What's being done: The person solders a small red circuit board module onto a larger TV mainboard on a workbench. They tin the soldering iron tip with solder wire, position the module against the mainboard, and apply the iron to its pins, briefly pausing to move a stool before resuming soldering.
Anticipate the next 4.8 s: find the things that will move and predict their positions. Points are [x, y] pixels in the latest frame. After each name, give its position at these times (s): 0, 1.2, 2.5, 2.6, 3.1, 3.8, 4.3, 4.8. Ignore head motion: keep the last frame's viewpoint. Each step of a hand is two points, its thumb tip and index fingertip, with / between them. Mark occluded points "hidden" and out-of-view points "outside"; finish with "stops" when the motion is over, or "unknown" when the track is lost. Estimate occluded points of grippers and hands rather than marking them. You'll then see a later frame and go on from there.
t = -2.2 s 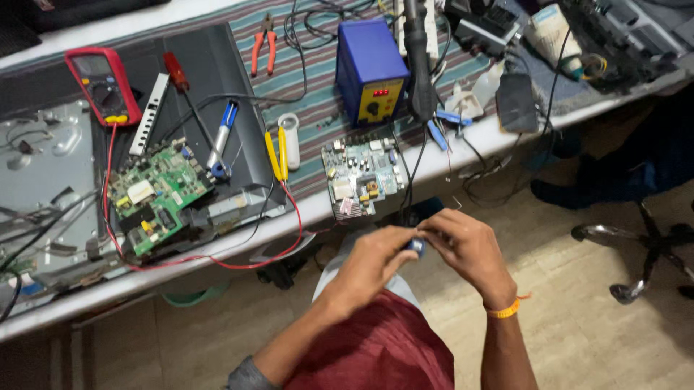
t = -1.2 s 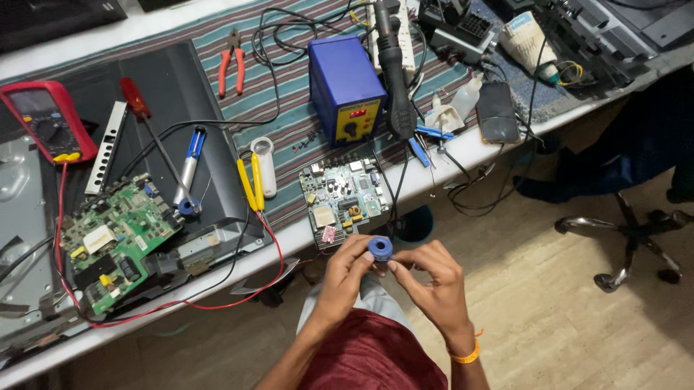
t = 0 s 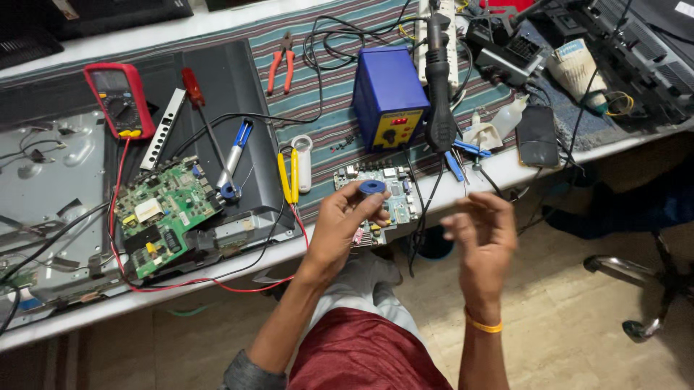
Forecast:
blue solder wire spool: [372, 188] [380, 213] [310, 211] [312, 219] [330, 261] [323, 239] [320, 273] [343, 289]
grey soldering iron: hidden outside outside outside outside [506, 155] [474, 276] [433, 304]
left hand: [377, 199]/[385, 190] [388, 225]/[390, 203] [327, 223]/[332, 210] [325, 225]/[329, 213] [339, 264]/[346, 254] [341, 234]/[335, 233] [339, 266]/[332, 264] [351, 281]/[347, 276]
right hand: [458, 215]/[470, 200] [398, 220]/[396, 213] [492, 207]/[487, 205] [515, 195]/[511, 192] outside [631, 17]/[628, 27] [478, 285]/[483, 271] [432, 305]/[437, 292]

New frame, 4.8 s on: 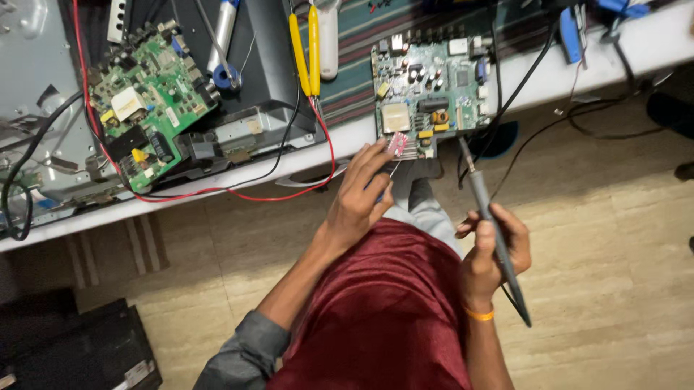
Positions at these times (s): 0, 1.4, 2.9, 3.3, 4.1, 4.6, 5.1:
blue solder wire spool: [381, 196] [368, 184] [371, 186] [369, 195] hidden hidden hidden
grey soldering iron: [488, 222] [452, 231] [442, 225] [442, 225] [451, 230] [458, 229] [466, 231]
right hand: [486, 223]/[495, 207] [442, 232]/[454, 217] [431, 226]/[439, 213] [432, 226]/[439, 213] [439, 227]/[450, 214] [448, 228]/[460, 216] [455, 230]/[468, 218]

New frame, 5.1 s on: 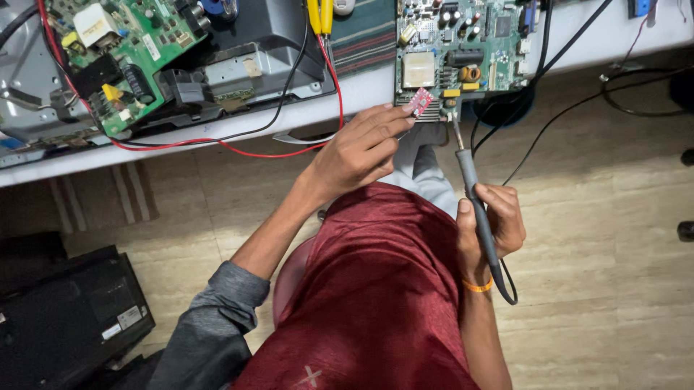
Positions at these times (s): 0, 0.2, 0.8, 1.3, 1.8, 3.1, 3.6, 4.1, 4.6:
blue solder wire spool: hidden hidden [383, 157] [360, 145] [365, 135] [379, 143] [383, 143] [369, 167] [361, 159]
grey soldering iron: [477, 203] [477, 200] [478, 196] [480, 197] [485, 197] [499, 89] [461, 88] [467, 104] [472, 143]
small red circuit module: [420, 102] [420, 101] [424, 100] [421, 100] [421, 100] [421, 100] [422, 101] [420, 135] [417, 173]
left hand: [391, 157]/[389, 147] [393, 156]/[392, 145] [396, 159]/[392, 146] [380, 135]/[373, 130] [398, 125]/[393, 124] [400, 130]/[389, 114] [399, 130]/[394, 121] [388, 150]/[389, 135] [392, 147]/[393, 133]
right hand: [465, 200]/[481, 189] [467, 198]/[483, 188] [467, 198]/[483, 186] [470, 196]/[485, 186] [476, 196]/[491, 184] [463, 107]/[475, 103] [434, 117]/[443, 100] [435, 132]/[448, 118] [423, 168]/[454, 149]

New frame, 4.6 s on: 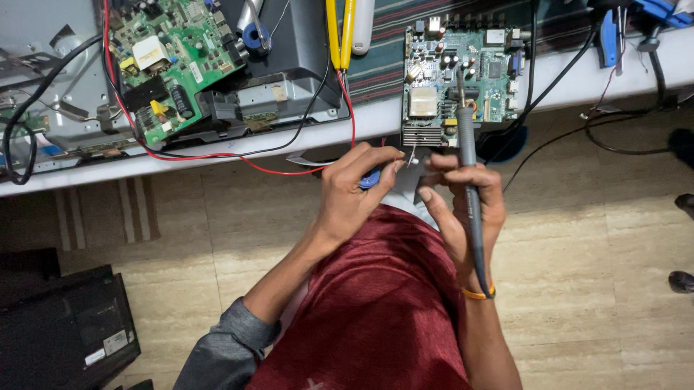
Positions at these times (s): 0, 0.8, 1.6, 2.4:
blue solder wire spool: [370, 179] [376, 178] [384, 182] [376, 146]
grey soldering iron: [470, 168] [483, 180] [486, 186] [473, 101]
small red circuit module: [421, 193] [418, 188] [423, 191] [427, 132]
left hand: [398, 169]/[400, 156] [405, 165]/[405, 152] [414, 168]/[415, 157] [401, 137]/[399, 122]
right hand: [426, 189]/[454, 173] [434, 196]/[464, 185] [437, 202]/[466, 197] [442, 119]/[451, 108]

